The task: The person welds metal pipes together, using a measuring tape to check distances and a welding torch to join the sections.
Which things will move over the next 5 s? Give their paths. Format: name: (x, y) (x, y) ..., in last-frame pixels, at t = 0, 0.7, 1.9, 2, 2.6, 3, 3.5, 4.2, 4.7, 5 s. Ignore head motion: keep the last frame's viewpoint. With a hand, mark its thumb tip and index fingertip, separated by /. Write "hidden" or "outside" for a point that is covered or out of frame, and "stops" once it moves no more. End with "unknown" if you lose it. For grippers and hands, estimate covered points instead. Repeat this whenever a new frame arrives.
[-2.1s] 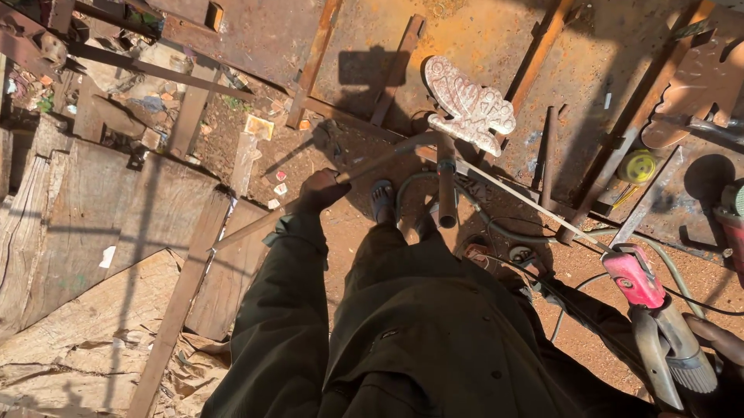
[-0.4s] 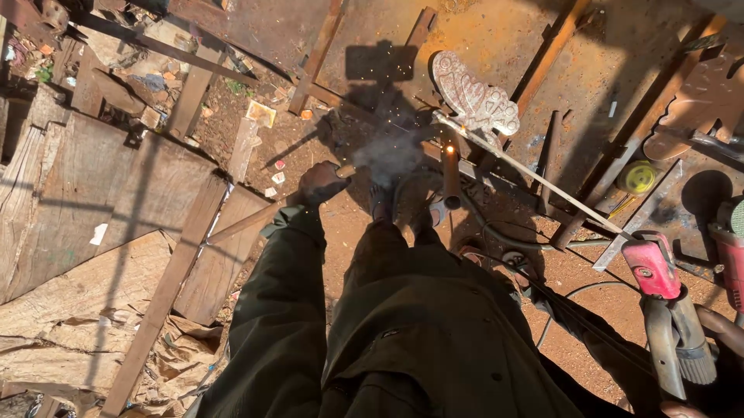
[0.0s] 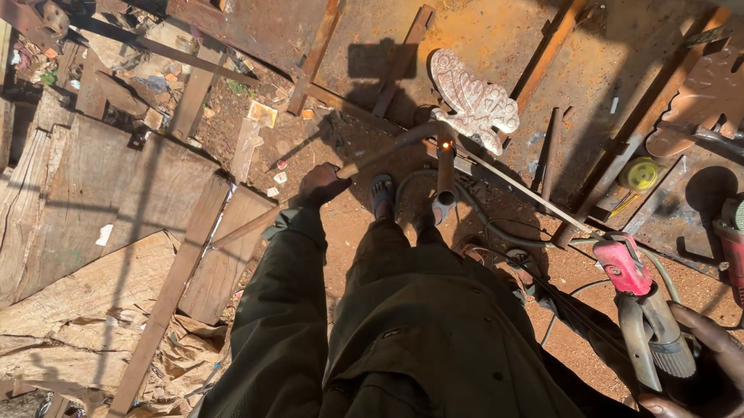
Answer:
long bent rusty metal pipe: (353, 167) (352, 168) (347, 166) (346, 168) (343, 168) (340, 170) (333, 166) stops
red and grey welding electrode holder with rod: (643, 304) (647, 306) (612, 297) (610, 297) (605, 297) (597, 312) (476, 299) (442, 289) (452, 290) (449, 289)
left hand: (351, 182)/(332, 171) (349, 182)/(332, 172) (343, 181)/(327, 172) (343, 181)/(326, 175) (340, 182)/(325, 174) (338, 183)/(324, 177) (332, 182)/(323, 179) (328, 185)/(335, 180) (330, 180)/(322, 178) (330, 179)/(320, 183)
right hand: (625, 387)/(658, 309) (629, 386)/(661, 309) (610, 380)/(646, 305) (609, 378)/(643, 306) (607, 378)/(635, 306) (568, 378)/(625, 318) (434, 368)/(500, 315) (401, 355)/(465, 303) (410, 358)/(476, 306) (408, 356)/(473, 304)

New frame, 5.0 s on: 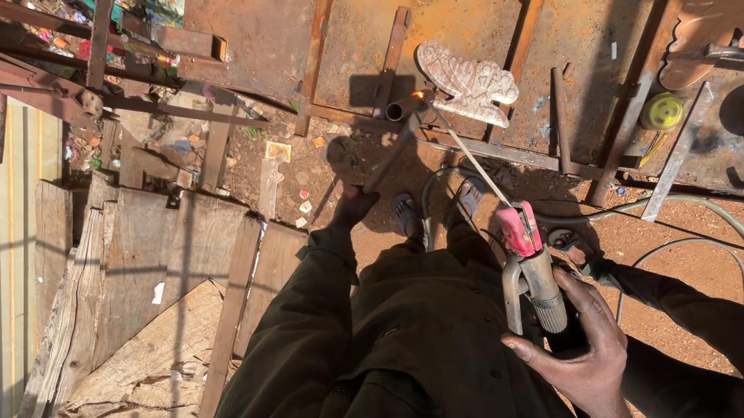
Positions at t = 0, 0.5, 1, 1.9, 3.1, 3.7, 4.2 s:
red and grey welding electrode holder with rod: (532, 264) (534, 263) (542, 263) (540, 259) (553, 248) (520, 256) (534, 248)
left hand: (378, 194)/(368, 200) (379, 194)/(371, 198) (380, 193)/(374, 192) (378, 193)/(371, 193) (380, 191)/(372, 197) (378, 190)/(377, 187) (381, 191)/(373, 195)
right hand: (509, 337)/(562, 273) (508, 334)/(563, 274) (510, 333)/(571, 276) (516, 334)/(573, 272) (514, 332)/(571, 268) (499, 327)/(564, 263) (499, 322)/(561, 259)

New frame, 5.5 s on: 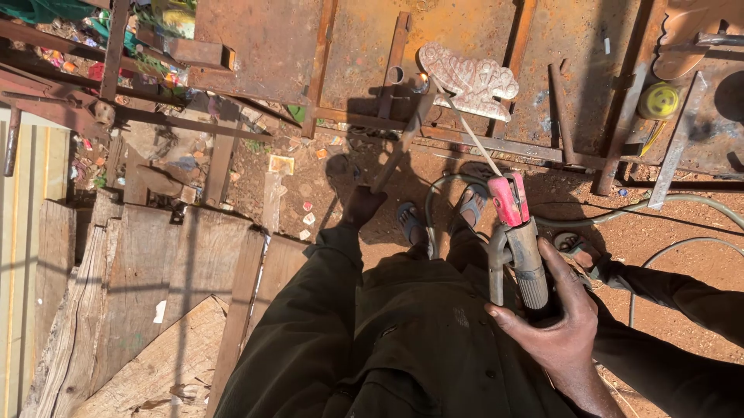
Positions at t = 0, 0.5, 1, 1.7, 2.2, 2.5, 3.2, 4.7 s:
long bent rusty metal pipe: (382, 179) (382, 177) (383, 179) (383, 178) (384, 177) (385, 178) (385, 177) (357, 187)
red and grey welding electrode holder with rod: (518, 237) (509, 236) (514, 232) (503, 233) (507, 231) (505, 232) (521, 232) (544, 225)
left hand: (385, 194)/(375, 205) (384, 193)/(376, 204) (385, 195)/(377, 202) (386, 193)/(379, 198) (388, 194)/(380, 200) (387, 193)/(380, 199) (387, 193)/(379, 198) (363, 207)/(351, 210)
right hand: (492, 307)/(547, 244) (484, 306)/(535, 243) (486, 301)/(540, 239) (481, 303)/(530, 241) (482, 301)/(534, 240) (481, 301)/(531, 241) (487, 297)/(544, 240) (518, 290)/(571, 234)

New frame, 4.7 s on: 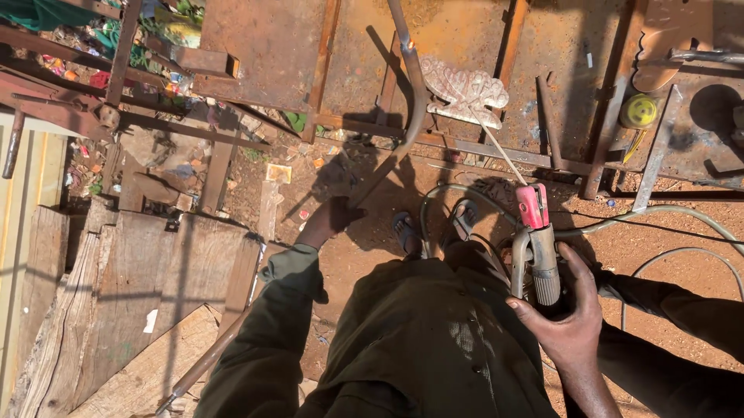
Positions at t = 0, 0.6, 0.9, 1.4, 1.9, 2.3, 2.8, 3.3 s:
long bent rusty metal pipe: (362, 194) (373, 190) (379, 189) stops
red and grey welding electrode holder with rod: (539, 240) (569, 169) (578, 140) (577, 131) (582, 133) (585, 137) (588, 137) (596, 131)
right hand: (511, 301)/(565, 251) (558, 235)/(595, 173) (571, 208)/(605, 141) (575, 196)/(603, 129) (581, 200)/(611, 132) (587, 204)/(616, 136) (587, 205)/(617, 135) (592, 202)/(626, 130)

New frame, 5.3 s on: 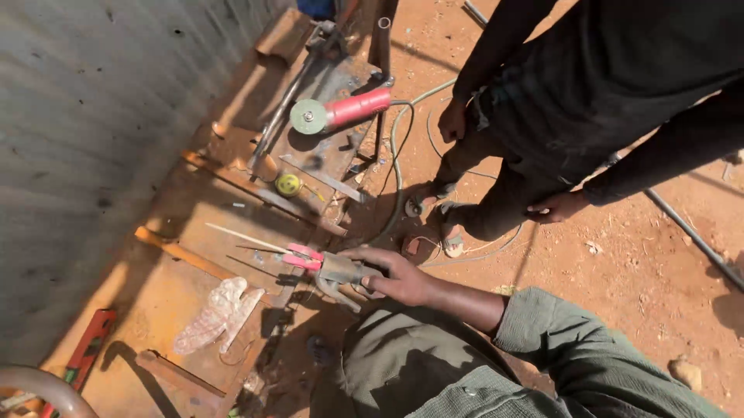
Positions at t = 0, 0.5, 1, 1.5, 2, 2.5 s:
long bent rusty metal pipe: (29, 382) (177, 294) (286, 229) (222, 273) (215, 257) (209, 258)
red and grey welding electrode holder with rod: (334, 269) (467, 264) (491, 306) (446, 333) (449, 344) (441, 348)
right hand: (367, 281)/(345, 255) (485, 296)/(478, 263) (509, 330)/(507, 307) (463, 356)/(462, 341) (464, 368)/(464, 350) (457, 372)/(457, 353)

